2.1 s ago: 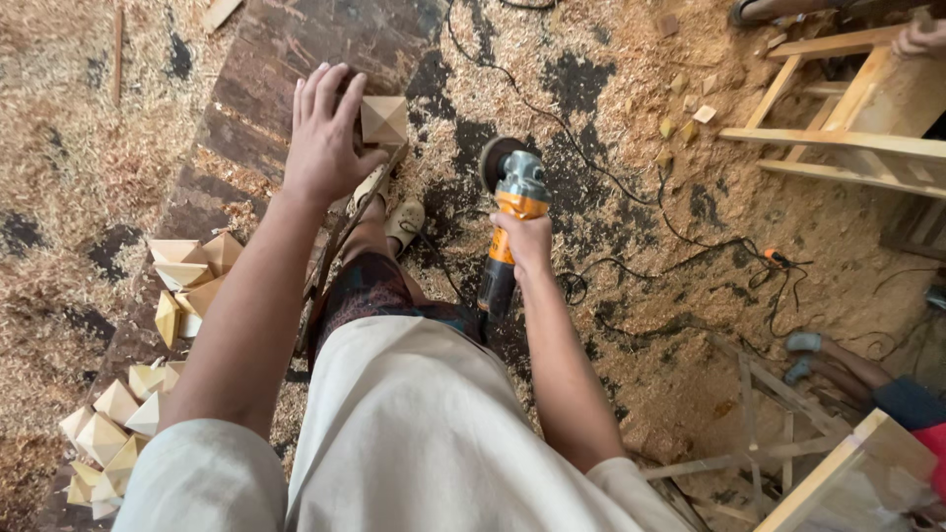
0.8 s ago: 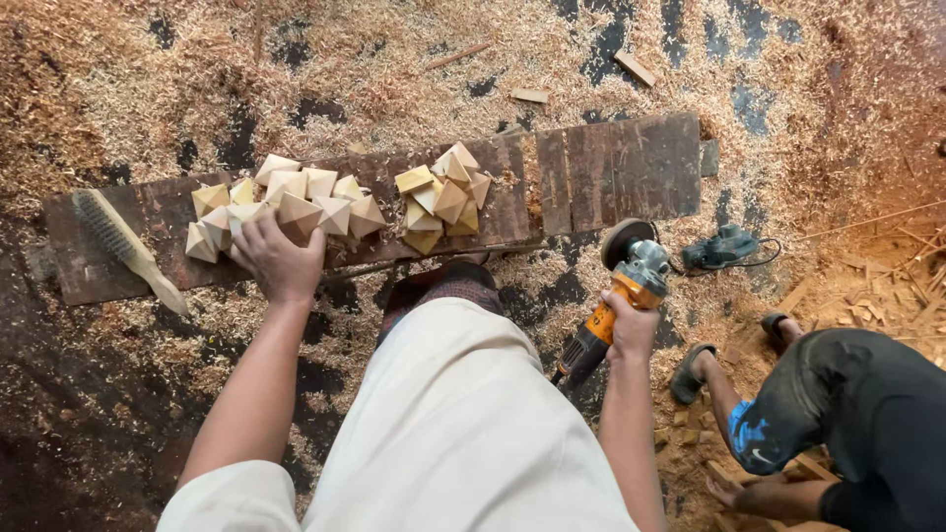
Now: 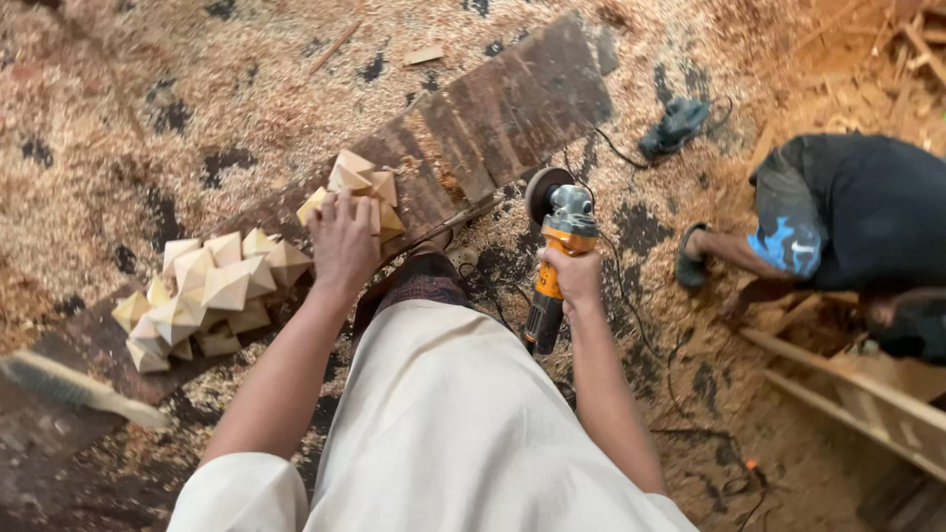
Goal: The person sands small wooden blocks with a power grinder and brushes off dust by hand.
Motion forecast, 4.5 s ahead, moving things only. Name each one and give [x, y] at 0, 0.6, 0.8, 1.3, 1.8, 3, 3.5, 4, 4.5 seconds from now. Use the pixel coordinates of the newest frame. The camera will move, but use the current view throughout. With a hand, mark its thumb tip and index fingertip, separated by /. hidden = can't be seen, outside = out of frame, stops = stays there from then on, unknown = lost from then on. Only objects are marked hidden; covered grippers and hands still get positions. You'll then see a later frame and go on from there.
orange angle grinder: [562, 251] [566, 251] [565, 243] [553, 233] [552, 230] [547, 230] [569, 258] [557, 243] [551, 228]
tan faceted wooden block: [349, 211] [492, 166] [519, 160] [529, 157] [538, 161] [536, 162] [528, 156] [526, 161] [534, 162]
left hand: [368, 230]/[366, 198] [487, 176]/[501, 154] [517, 168]/[534, 145] [521, 159]/[540, 134] [530, 159]/[547, 140] [527, 159]/[544, 140] [535, 173]/[541, 138] [517, 163]/[532, 134] [522, 163]/[539, 139]
right hand: [543, 253]/[550, 241] [556, 247]/[559, 234] [560, 234]/[557, 227] [557, 225]/[539, 222] [562, 220]/[539, 215] [556, 219]/[532, 216] [577, 249]/[557, 243] [566, 231]/[542, 228] [560, 218]/[536, 214]

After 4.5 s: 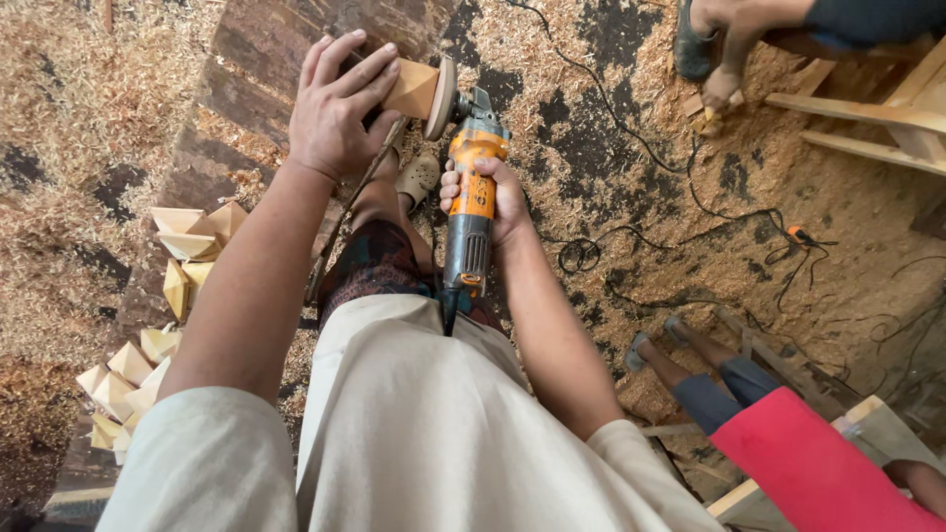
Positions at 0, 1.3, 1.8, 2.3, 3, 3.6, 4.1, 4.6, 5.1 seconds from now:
orange angle grinder: [475, 177] [506, 190] [518, 199] [483, 186] [472, 179] [471, 181] [519, 202] [505, 199] [472, 184]
tan faceted wooden block: [414, 89] [396, 79] [405, 87] [404, 94] [409, 93] [409, 91] [388, 82] [388, 88] [407, 100]
left hand: [392, 117]/[395, 72] [377, 100]/[371, 58] [400, 120]/[392, 63] [392, 123]/[387, 66] [394, 117]/[394, 66] [397, 111]/[395, 61] [395, 111]/[358, 44] [384, 124]/[368, 62] [393, 125]/[396, 64]
right hand: [477, 163]/[450, 161] [507, 182]/[484, 175] [519, 190]/[498, 183] [483, 175]/[458, 173] [473, 165]/[447, 166] [471, 168]/[445, 165] [520, 193]/[498, 184] [507, 188]/[482, 181] [472, 170]/[446, 168]

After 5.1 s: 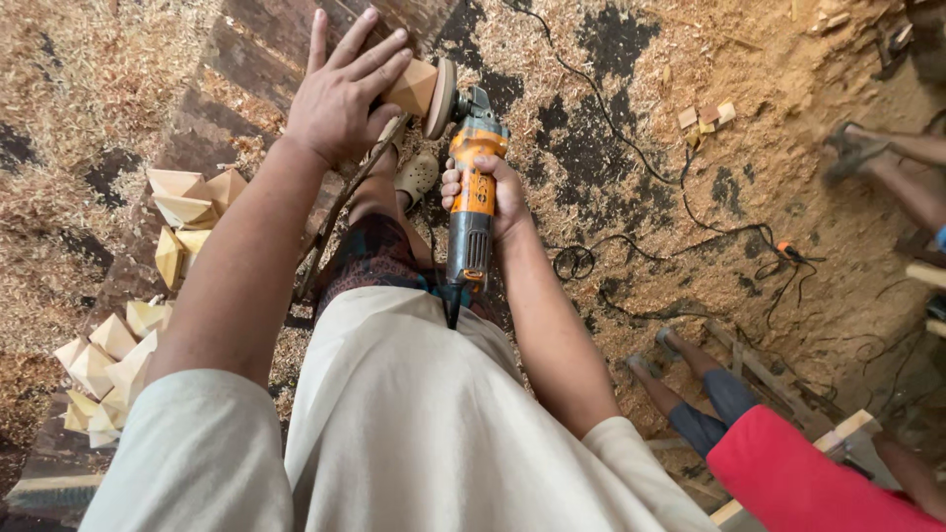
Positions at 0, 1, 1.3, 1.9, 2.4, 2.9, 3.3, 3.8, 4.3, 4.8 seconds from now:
orange angle grinder: [475, 176] [477, 175] [490, 170] [474, 157] [474, 154] [481, 154] [493, 159] [509, 173] [506, 170] [481, 158]
tan faceted wooden block: [414, 87] [409, 78] [402, 69] [403, 78] [402, 75] [408, 73] [411, 72] [402, 67] [414, 58] [413, 70]
left hand: [398, 112]/[405, 50] [398, 105]/[398, 41] [390, 102]/[377, 35] [396, 106]/[390, 50] [396, 105]/[390, 48] [398, 103]/[391, 46] [396, 101]/[388, 43] [411, 97]/[371, 36] [390, 95]/[394, 21] [406, 97]/[397, 31]
right hand: [475, 161]/[449, 159] [470, 170]/[457, 161] [468, 175]/[473, 157] [450, 163]/[455, 147] [448, 161]/[455, 152] [452, 160]/[460, 146] [469, 162]/[479, 149] [486, 175]/[494, 162] [483, 175]/[491, 161] [454, 165]/[461, 150]

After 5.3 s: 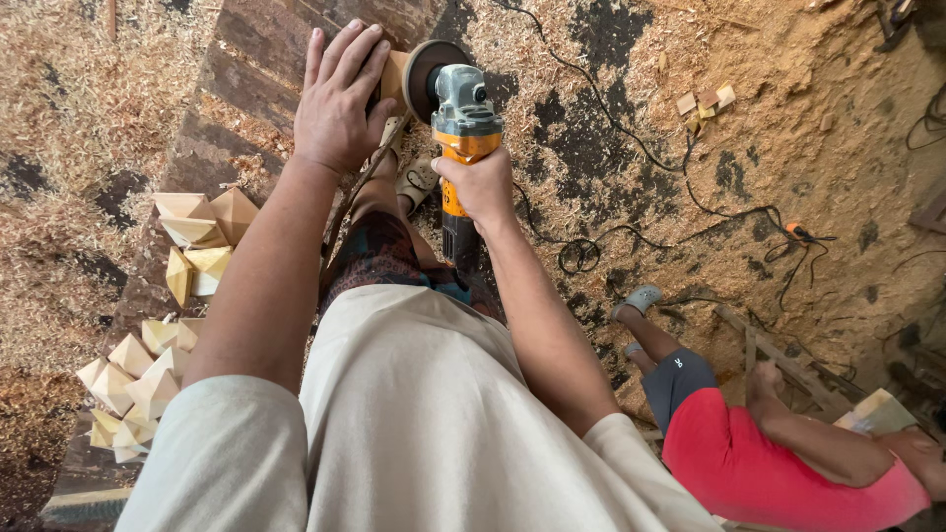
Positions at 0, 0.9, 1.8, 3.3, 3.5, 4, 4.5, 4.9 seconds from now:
orange angle grinder: [466, 155] [516, 173] [464, 151] [500, 159] [518, 170] [507, 165] [464, 149] [478, 148]
left hand: [395, 105]/[385, 41] [405, 99]/[381, 53] [379, 100]/[368, 44] [371, 90]/[364, 36] [366, 66]/[352, 18] [383, 109]/[356, 48] [382, 111]/[370, 56] [381, 113]/[369, 58]
right hand: [438, 165]/[446, 152] [492, 174]/[502, 160] [437, 161]/[445, 149] [476, 165]/[487, 151] [495, 172]/[504, 160] [482, 172]/[491, 158] [440, 160]/[445, 148] [452, 155]/[463, 141]

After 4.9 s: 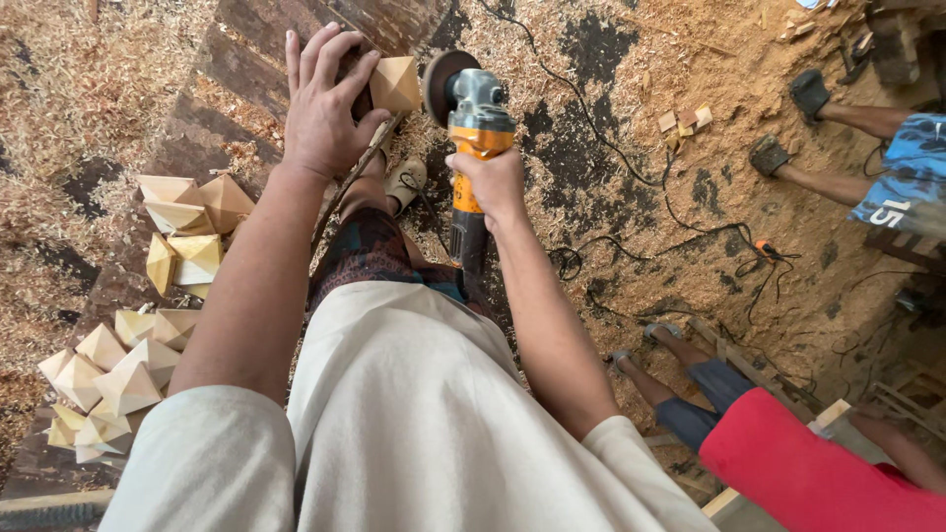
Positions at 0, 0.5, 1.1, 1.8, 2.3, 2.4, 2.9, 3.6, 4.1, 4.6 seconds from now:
orange angle grinder: [476, 157] [457, 155] [504, 181] [494, 199] [436, 211] [439, 215] [463, 221] [475, 204] [478, 197] [465, 181]
tan faceted wooden block: [395, 84] [383, 82] [380, 97] [198, 371] [113, 388] [117, 388] [117, 377] [117, 358] stops
yellowish faceted wooden block: [160, 263] [160, 263] [160, 263] [160, 263] [160, 263] [160, 263] [154, 270] [184, 145] [369, 34] [387, 64]
left hand: [380, 117]/[372, 61] [381, 116]/[373, 61] [386, 119]/[363, 49] [281, 312]/[225, 291] [181, 339]/[122, 345] [184, 336]/[119, 337] [167, 304]/[145, 290] [177, 169]/[152, 137] [385, 91]/[375, 64] [390, 96]/[385, 58]
right hand: [450, 162]/[460, 149] [432, 165]/[439, 150] [480, 185]/[490, 171] [474, 203]/[479, 183] [414, 224]/[415, 196] [417, 229]/[419, 200] [439, 225]/[442, 204] [451, 209]/[461, 188] [455, 210]/[464, 193] [447, 183]/[454, 170]

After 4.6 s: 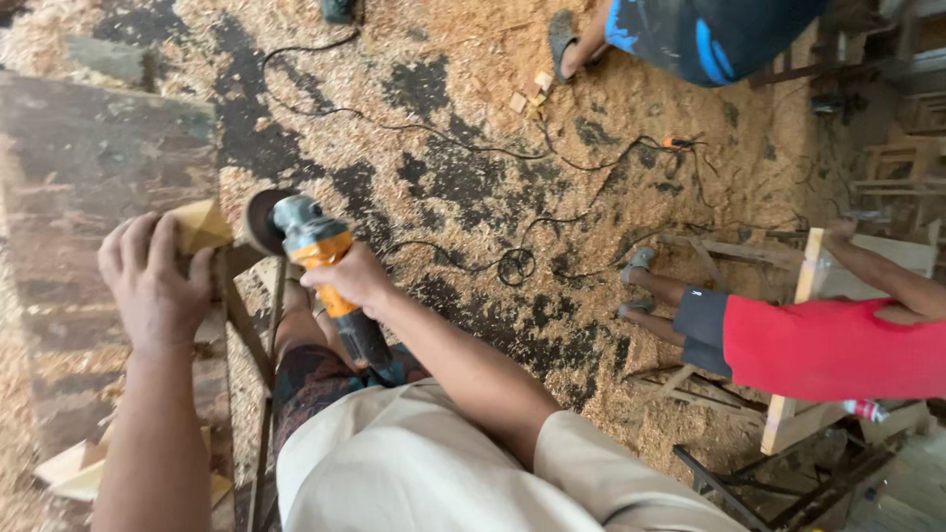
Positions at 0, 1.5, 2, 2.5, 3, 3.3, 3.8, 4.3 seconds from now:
orange angle grinder: [325, 266] [327, 276] [326, 275] [385, 279] [370, 278] [331, 281] [320, 278] [322, 276]
yellowish faceted wooden block: [200, 226] [232, 232] [231, 231] [222, 231] [212, 241] [224, 244] stops
left hand: [209, 250]/[177, 228] [223, 254]/[199, 215] [220, 255]/[198, 218] [251, 238]/[185, 221] [217, 270]/[176, 234] [214, 269]/[188, 231] stops
right hand: [308, 279]/[311, 265] [319, 264]/[298, 274] [317, 264]/[296, 276] [373, 274]/[360, 275] [364, 272]/[350, 276] [321, 274]/[306, 280] [309, 268]/[295, 278] [312, 268]/[298, 277]

